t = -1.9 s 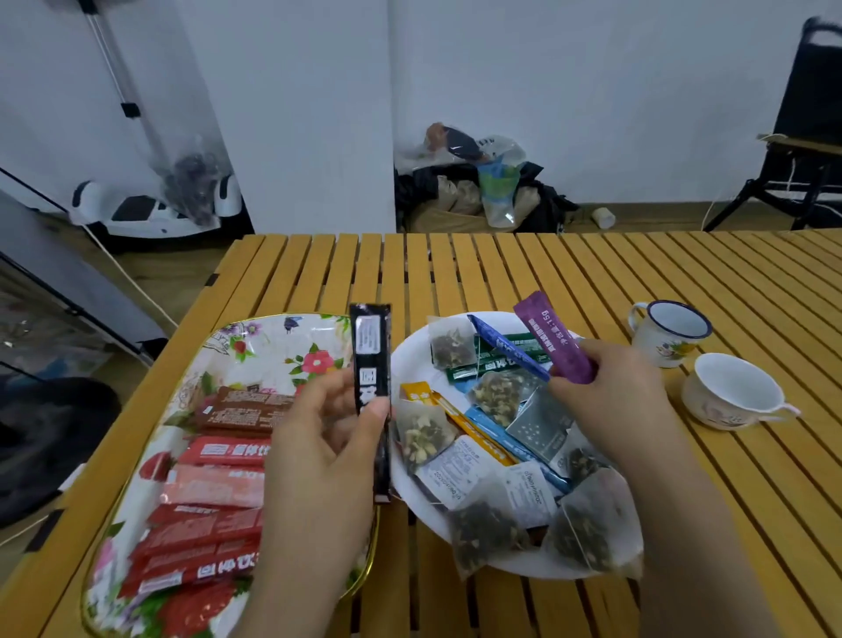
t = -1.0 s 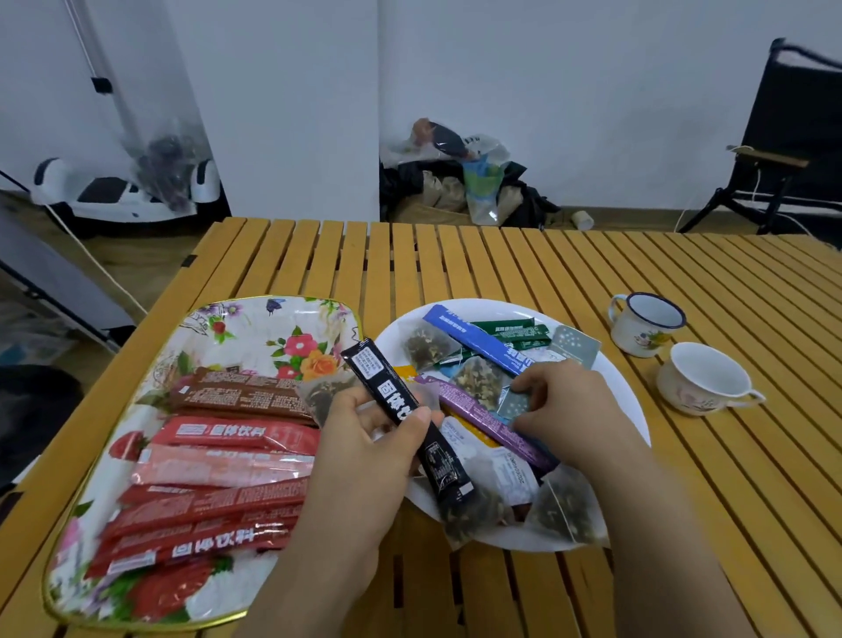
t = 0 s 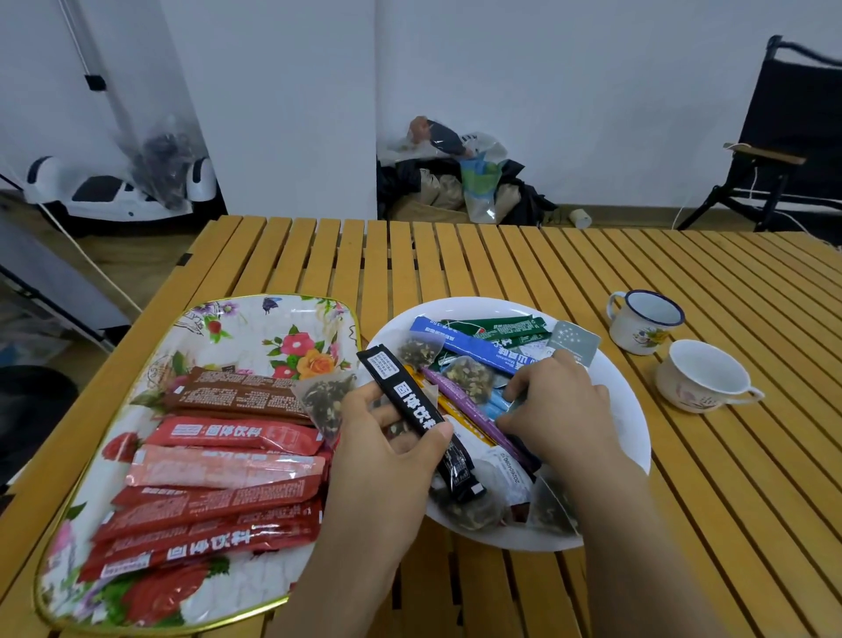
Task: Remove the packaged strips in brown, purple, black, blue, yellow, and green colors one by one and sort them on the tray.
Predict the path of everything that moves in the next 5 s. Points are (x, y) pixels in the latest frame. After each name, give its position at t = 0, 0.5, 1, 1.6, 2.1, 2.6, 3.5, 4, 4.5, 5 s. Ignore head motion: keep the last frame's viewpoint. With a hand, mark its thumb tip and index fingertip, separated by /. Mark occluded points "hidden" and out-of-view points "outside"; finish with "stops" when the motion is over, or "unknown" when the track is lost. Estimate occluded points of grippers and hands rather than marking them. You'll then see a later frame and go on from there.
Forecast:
black stick packet: (421, 421) (423, 422) (424, 421) (414, 409) (415, 420) (410, 406) stops
pair of light blue stick packets: (496, 401) (497, 397) (488, 390) (535, 381) (558, 408) (457, 418) (415, 406) (391, 418) (383, 431) (359, 434)
dark blue stick packet: (476, 345) (476, 345) (476, 345) (476, 345) (476, 345) (476, 345) (458, 360) (493, 366) (451, 397) (396, 427)
left hand: (451, 421)/(409, 378) (451, 421)/(412, 379) (454, 418)/(418, 382) (454, 412)/(388, 360) (444, 399)/(436, 377) (431, 378)/(451, 384) (395, 365)/(415, 369) (404, 375)/(412, 378) (410, 362)/(430, 365) (372, 385)/(364, 366)
right hand: (496, 412)/(506, 388) (489, 406)/(504, 389) (488, 386)/(511, 391) (503, 358)/(499, 383) (509, 365)/(519, 409) (431, 388)/(430, 401) (481, 394)/(490, 381) (535, 368)/(546, 396) (500, 392)/(509, 429) (557, 392)/(530, 394)

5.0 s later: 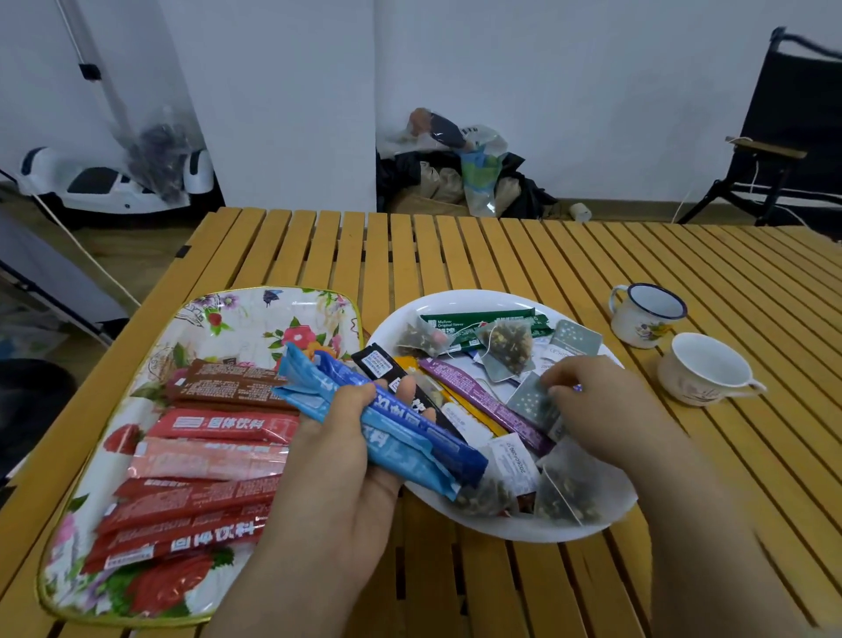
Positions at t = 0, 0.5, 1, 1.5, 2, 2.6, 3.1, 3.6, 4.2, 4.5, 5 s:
pair of light blue stick packets: (368, 424) (370, 425) (372, 429) (374, 428) (374, 425) (390, 432) (358, 428) (362, 432) (375, 421) (335, 381) (189, 289)
dark blue stick packet: (401, 418) (408, 416) (409, 423) (408, 421) (408, 420) (426, 425) (422, 444) hidden hidden hidden (211, 273)
dark blue stick packet: hidden (536, 396) (528, 396) (522, 396) (552, 362) (569, 308) (396, 389) (395, 413) (427, 427) (407, 450) (245, 434)
dark blue stick packet: hidden hidden hidden hidden (517, 451) (517, 451) (517, 451) (540, 398) (443, 380) (416, 407) (256, 362)
left hand: (376, 377)/(367, 358) (402, 367)/(391, 354) (409, 381)/(394, 364) (407, 381)/(394, 369) (407, 380)/(397, 364) (407, 376)/(412, 371) (352, 349)/(377, 353) (389, 374)/(392, 374) (414, 365)/(408, 341) (408, 376)/(392, 355) (270, 308)/(223, 271)
right hand: (560, 384)/(533, 386) (565, 395)/(545, 383) (542, 404)/(561, 372) (526, 402)/(549, 373) (551, 368)/(569, 349) (586, 313)/(588, 311) (495, 398)/(450, 382) (536, 389)/(559, 412) (463, 383)/(468, 372) (444, 411)/(429, 410) (433, 370)/(420, 375)

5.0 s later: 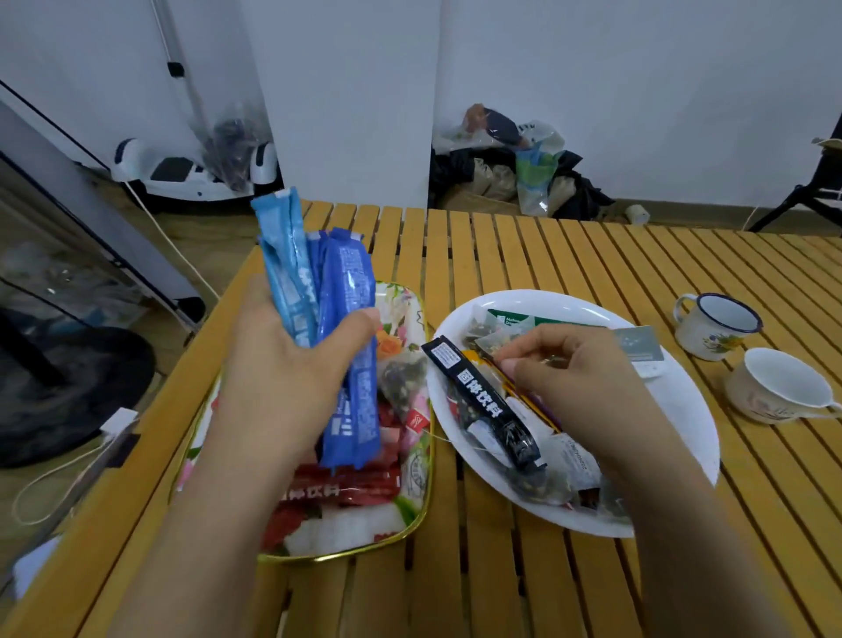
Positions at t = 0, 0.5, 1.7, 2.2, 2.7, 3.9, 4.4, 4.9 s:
black stick packet: (484, 403) (484, 403) (484, 403) (484, 403) (513, 377) (499, 348) (516, 397) (540, 408)
purple stick packet: (542, 394) (542, 394) (542, 394) (542, 394) (560, 392) hidden (657, 328) (626, 289)
pair of light blue stick packets: (292, 276) (358, 287) (293, 313) (349, 313) stops
dark blue stick packet: (317, 263) (350, 316) (277, 327) (352, 330) stops
dark blue stick packet: (337, 408) (349, 324) (275, 332) (361, 340) stops
dark blue stick packet: (353, 345) (344, 307) (275, 321) (379, 329) stops
yellow stick packet: (526, 399) (526, 399) (526, 399) (526, 399) (552, 405) (620, 346) (661, 310) (643, 317)
transparent triangular tea bag: (400, 381) (393, 376) (498, 330) (585, 376) (586, 366) hidden hidden hidden
left hand: (375, 298)/(335, 263) (331, 332)/(357, 275) (401, 316)/(419, 299) (514, 405)/(504, 384) (546, 406)/(514, 419) (486, 375)/(476, 354) (506, 399)/(507, 371) (538, 464)/(532, 444)
right hand: (506, 364)/(495, 368) (444, 327)/(413, 298) (518, 311)/(519, 324) (601, 398)/(602, 406) (536, 424)/(565, 409) (603, 356)/(596, 353) (672, 327)/(667, 319) (661, 334)/(656, 322)

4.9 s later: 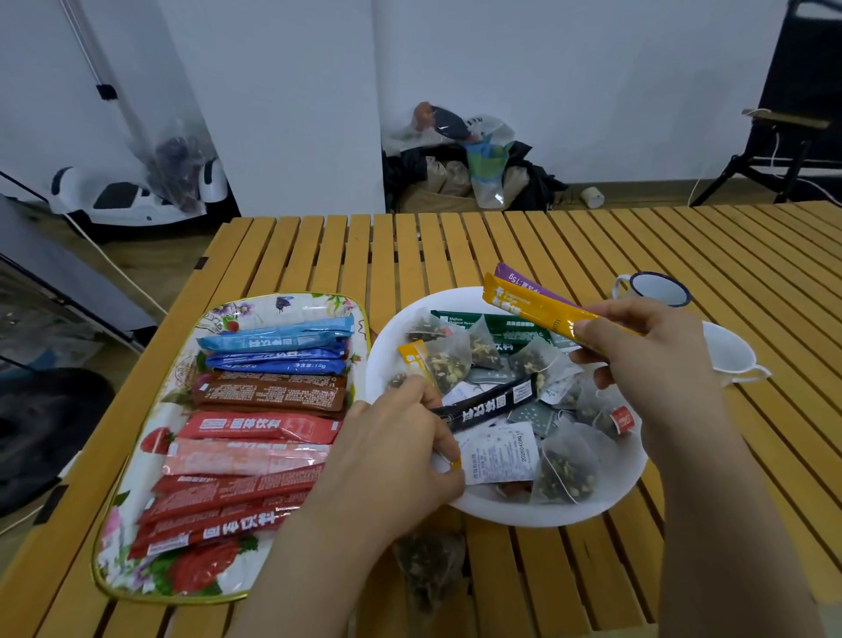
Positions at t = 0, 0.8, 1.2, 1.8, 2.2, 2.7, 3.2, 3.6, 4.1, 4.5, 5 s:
black stick packet: (480, 405) (494, 387) (410, 298) (411, 294) (409, 288) (312, 203) (115, 341) (45, 374) (61, 366) (171, 385) (176, 420)
purple stick packet: (529, 284) (525, 296) (523, 283) (505, 289) (511, 284) (486, 241) (208, 320) (188, 358) (167, 426) (245, 412) (245, 412)
yellow stick packet: (546, 310) (542, 322) (535, 308) (518, 311) (524, 307) (494, 272) (273, 353) (230, 387) (208, 436) (228, 431) (243, 434)
yellow stick packet: (413, 357) (413, 357) (413, 357) (416, 349) (430, 360) (424, 290) (296, 398) (263, 410) (233, 450) (270, 447) (330, 438)
left hand: (473, 464)/(471, 443) (497, 464)/(479, 418) (408, 291)/(394, 330) (429, 353)/(413, 330) (429, 332)/(413, 340) (357, 264)/(380, 280) (188, 360)/(202, 362) (127, 401)/(130, 416) (72, 401)/(98, 358) (147, 411)/(163, 381) (154, 423)/(180, 410)
right hand: (580, 322)/(575, 310) (573, 330)/(568, 317) (566, 325)/(563, 312) (553, 331)/(546, 319) (559, 327)/(552, 316) (533, 299)/(523, 283) (340, 350)/(322, 352) (295, 367)/(284, 357) (269, 399)/(273, 364) (293, 417)/(306, 377) (350, 392)/(332, 364)

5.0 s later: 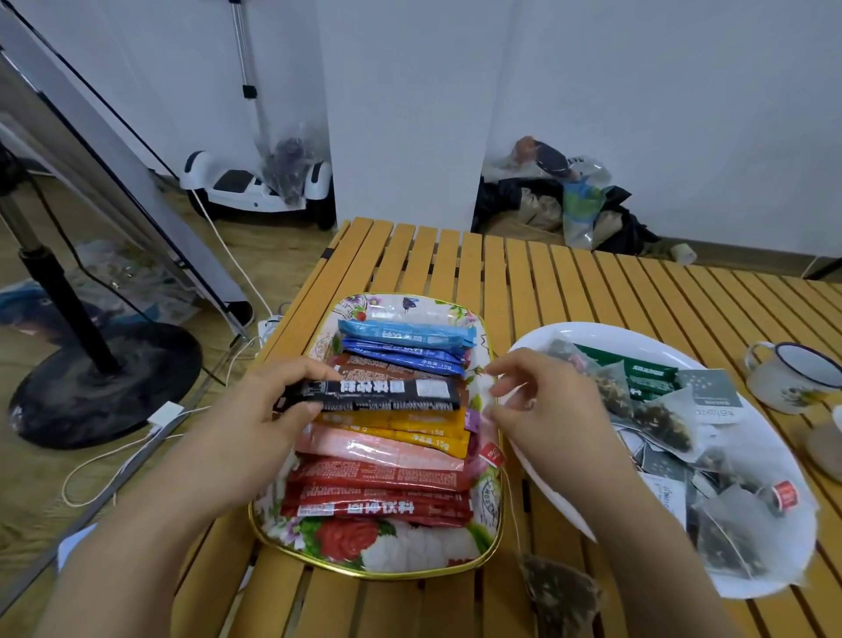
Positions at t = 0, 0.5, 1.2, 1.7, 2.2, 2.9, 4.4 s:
black stick packet: (375, 393) (388, 447) stops
pair of green stick packets: (634, 374) (634, 374) (634, 374) (611, 382) (617, 365) (596, 382) (658, 398)
brown stick packet: (616, 453) (616, 453) (616, 453) (616, 453) (616, 453) (616, 453) (610, 480)
left hand: (326, 391)/(352, 385) (394, 412)/(401, 393) (599, 439)/(618, 452) (582, 434)/(602, 445) (569, 423)/(592, 432) (548, 409)/(567, 403) (627, 471)/(635, 445)
right hand: (493, 402)/(481, 371) (647, 385)/(641, 366) (659, 416)/(664, 348) (640, 410)/(638, 383) (663, 393)/(661, 380) (630, 400)/(634, 403) (691, 441)/(684, 429)

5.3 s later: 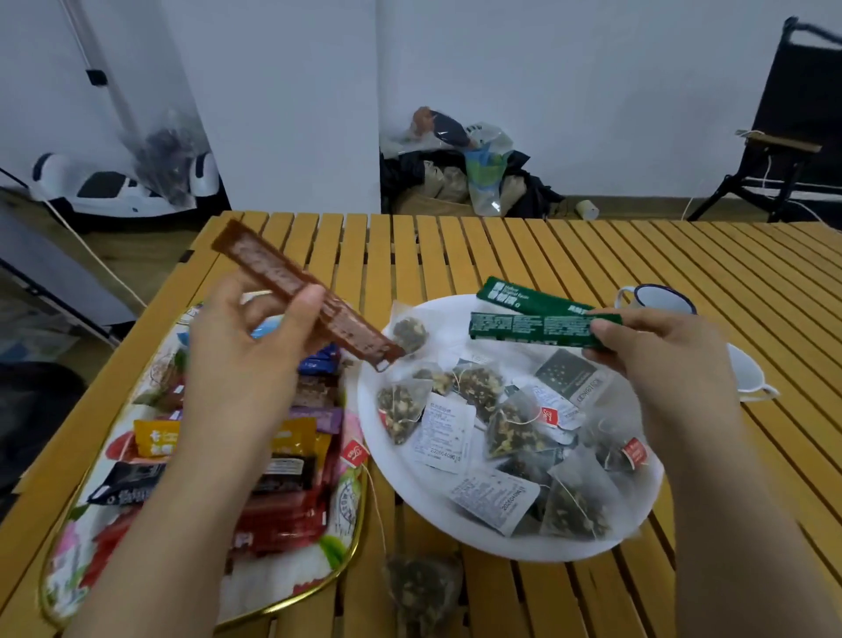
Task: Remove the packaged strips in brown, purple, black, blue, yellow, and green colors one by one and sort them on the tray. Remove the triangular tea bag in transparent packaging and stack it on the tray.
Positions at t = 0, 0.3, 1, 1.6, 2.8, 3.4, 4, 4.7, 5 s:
pair of green stick packets: (542, 317) (477, 285) (201, 370) (190, 398) (206, 400) (231, 398) stops
brown stick packet: (309, 295) (242, 324) (270, 403) (270, 403) (270, 403) hidden hidden hidden hidden
transparent triangular tea bag with red tag: (422, 591) (422, 591) (422, 591) (422, 591) (422, 591) (422, 591) (422, 591) (440, 588) (455, 540)
white round plate: (508, 426) (508, 426) (508, 426) (508, 426) (560, 427) (572, 421) stops
thin red looped stirrer: hidden hidden hidden hidden hidden (379, 363) (510, 385) (530, 442) (530, 442)
left hand: (314, 283)/(306, 280) (231, 339)/(240, 305) (183, 369)/(195, 312) (177, 402)/(177, 372) (171, 382)/(190, 367) (278, 375)/(297, 355) (501, 422)/(516, 396) outside/(441, 573) (457, 526)/(455, 515)
right hand: (596, 322)/(583, 315) (552, 291)/(544, 281) (338, 352)/(320, 344) (285, 371)/(291, 354) (381, 387)/(374, 384) (398, 363)/(402, 356) (584, 392)/(572, 382) (621, 516)/(610, 453) (613, 477)/(629, 402)

